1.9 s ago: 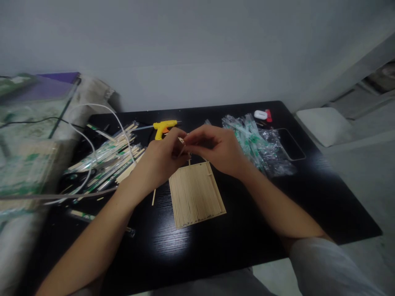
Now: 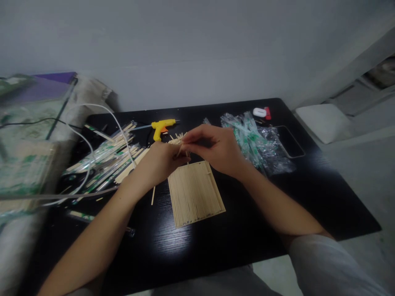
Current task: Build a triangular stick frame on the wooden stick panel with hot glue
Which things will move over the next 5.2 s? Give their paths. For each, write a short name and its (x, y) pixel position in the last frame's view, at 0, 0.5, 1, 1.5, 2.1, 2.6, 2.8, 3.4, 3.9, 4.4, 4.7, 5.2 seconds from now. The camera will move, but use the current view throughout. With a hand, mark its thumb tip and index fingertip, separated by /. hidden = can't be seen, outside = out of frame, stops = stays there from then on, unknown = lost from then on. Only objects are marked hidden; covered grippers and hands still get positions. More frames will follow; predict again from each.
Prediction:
yellow hot glue gun: (162, 126) (162, 126) (162, 126) (162, 126) (162, 126) (162, 126) (162, 126) (158, 107) (112, 105) (131, 134) (130, 132) (133, 133)
short wooden stick: (180, 150) (179, 150) (179, 151) (175, 160) (174, 160) (175, 157) stops
left hand: (186, 158)/(185, 163) (186, 158)/(186, 162) (182, 155)/(181, 153) (180, 151)/(182, 152) (175, 149)/(175, 147) (164, 133)/(157, 135) (165, 133)/(156, 133) (152, 117)/(156, 124) (134, 117)/(140, 124) (143, 149)/(145, 147) (144, 143)/(145, 146) (147, 143)/(147, 147)

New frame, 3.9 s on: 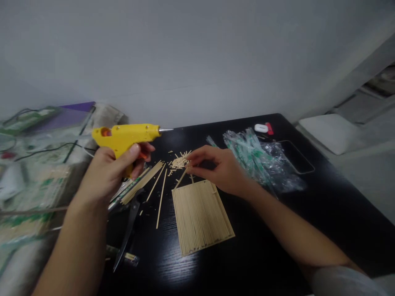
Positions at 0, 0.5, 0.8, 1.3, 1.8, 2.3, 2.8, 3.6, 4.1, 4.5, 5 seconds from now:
yellow hot glue gun: (125, 137) (140, 161) (140, 159) (143, 160) (145, 160) stops
left hand: (143, 145)/(149, 150) (150, 173)/(152, 171) (151, 168)/(152, 170) (154, 168)/(154, 170) (156, 169)/(153, 174) (155, 170)/(160, 169) (157, 170)/(159, 166) (159, 170)/(160, 167) (158, 170)/(158, 170) stops
right hand: (187, 171)/(186, 161) (187, 173)/(186, 161) (187, 173)/(186, 162) (189, 173)/(189, 163) (190, 175)/(189, 162) (191, 176)/(189, 161) (191, 176)/(190, 161) (191, 176)/(196, 168) (190, 175)/(196, 171) stops

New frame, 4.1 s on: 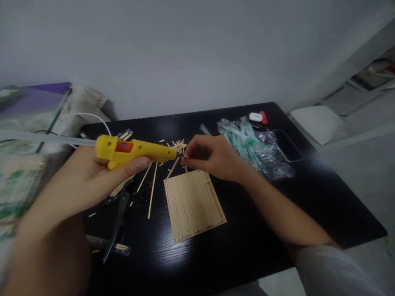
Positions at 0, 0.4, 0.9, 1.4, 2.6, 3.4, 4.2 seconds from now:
yellow hot glue gun: (132, 151) (132, 151) (131, 151) (136, 127) (138, 143) (132, 147) (132, 147)
left hand: (145, 159)/(146, 159) (143, 160)/(146, 160) (147, 160)/(143, 159) (144, 136)/(139, 146) (138, 145)/(132, 150) (184, 167)/(180, 163) (185, 165)/(181, 170)
right hand: (182, 164)/(189, 160) (181, 166)/(188, 161) (181, 166)/(187, 161) (181, 165)/(183, 162) (182, 166)/(186, 166) (195, 163)/(199, 153) (190, 176)/(188, 177)

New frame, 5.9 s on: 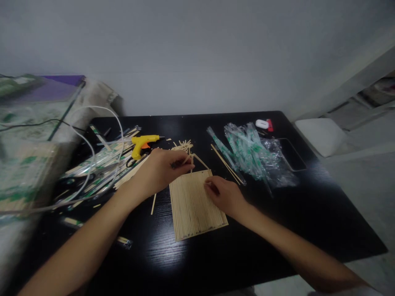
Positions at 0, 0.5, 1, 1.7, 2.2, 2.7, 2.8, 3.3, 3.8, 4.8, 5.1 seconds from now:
short wooden stick: (201, 162) (201, 162) (201, 162) (201, 162) (201, 162) (201, 162) (201, 162) (201, 162) (200, 161) (195, 157) hidden
left hand: (191, 165)/(189, 168) (190, 165)/(189, 167) (189, 167)/(184, 172) (191, 168)/(190, 172) (190, 169)/(191, 171) (193, 164)/(189, 165) (194, 162)/(189, 163) (194, 162)/(191, 162) stops
right hand: (207, 185)/(205, 184) (216, 172)/(217, 167) (204, 149)/(202, 146) (196, 180)/(191, 177) (192, 176)/(192, 178) (192, 176)/(192, 178) (192, 176)/(192, 178) (192, 175)/(192, 178) (203, 169)/(207, 164) (195, 160)/(192, 157) (195, 160)/(192, 156)

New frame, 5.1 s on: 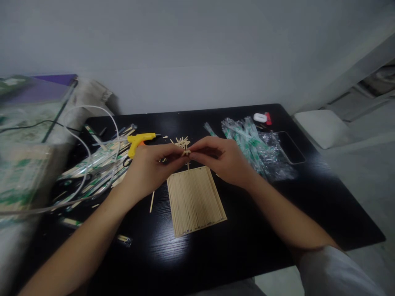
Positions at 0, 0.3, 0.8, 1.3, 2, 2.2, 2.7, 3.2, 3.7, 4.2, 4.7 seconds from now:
short wooden stick: hidden (183, 155) (182, 157) (182, 157) (182, 157) (182, 156) (182, 157) (182, 156) (182, 156) (183, 157) (176, 169)
left hand: (189, 157)/(188, 158) (190, 158)/(186, 164) (188, 161)/(180, 168) (188, 160)/(182, 167) (187, 160)/(180, 167) (187, 160)/(179, 167) (187, 160)/(180, 167) (187, 160)/(179, 168) (188, 160)/(179, 167) (188, 160)/(179, 167) (185, 157)/(184, 156)

